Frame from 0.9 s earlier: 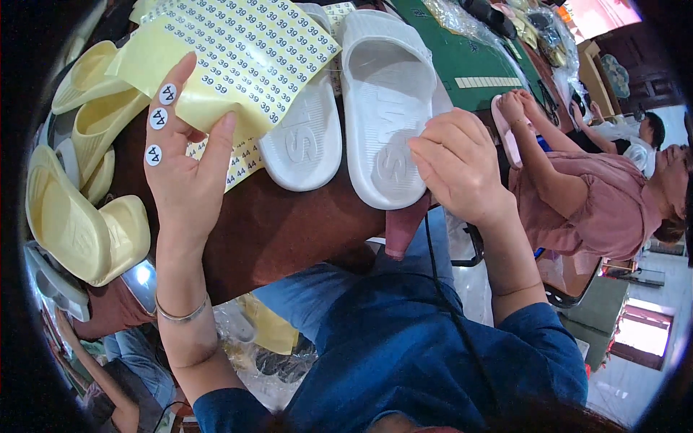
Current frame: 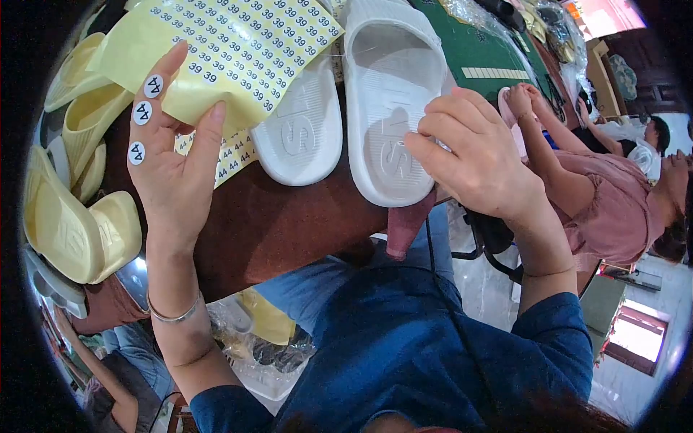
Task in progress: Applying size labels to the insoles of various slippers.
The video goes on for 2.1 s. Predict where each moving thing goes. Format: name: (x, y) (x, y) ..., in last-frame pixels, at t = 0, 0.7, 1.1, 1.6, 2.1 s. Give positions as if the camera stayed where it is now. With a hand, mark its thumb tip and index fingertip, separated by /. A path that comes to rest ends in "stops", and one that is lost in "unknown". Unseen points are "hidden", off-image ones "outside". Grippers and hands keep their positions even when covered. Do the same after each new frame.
yellow sheet of size 39 stickers: (220, 54) (219, 56) (219, 57) (183, 45) (134, 67)
right hand: (429, 163)/(415, 139) (434, 167)/(411, 149) (436, 158)/(415, 138) (359, 102)/(348, 79) (390, 41)/(350, 14)

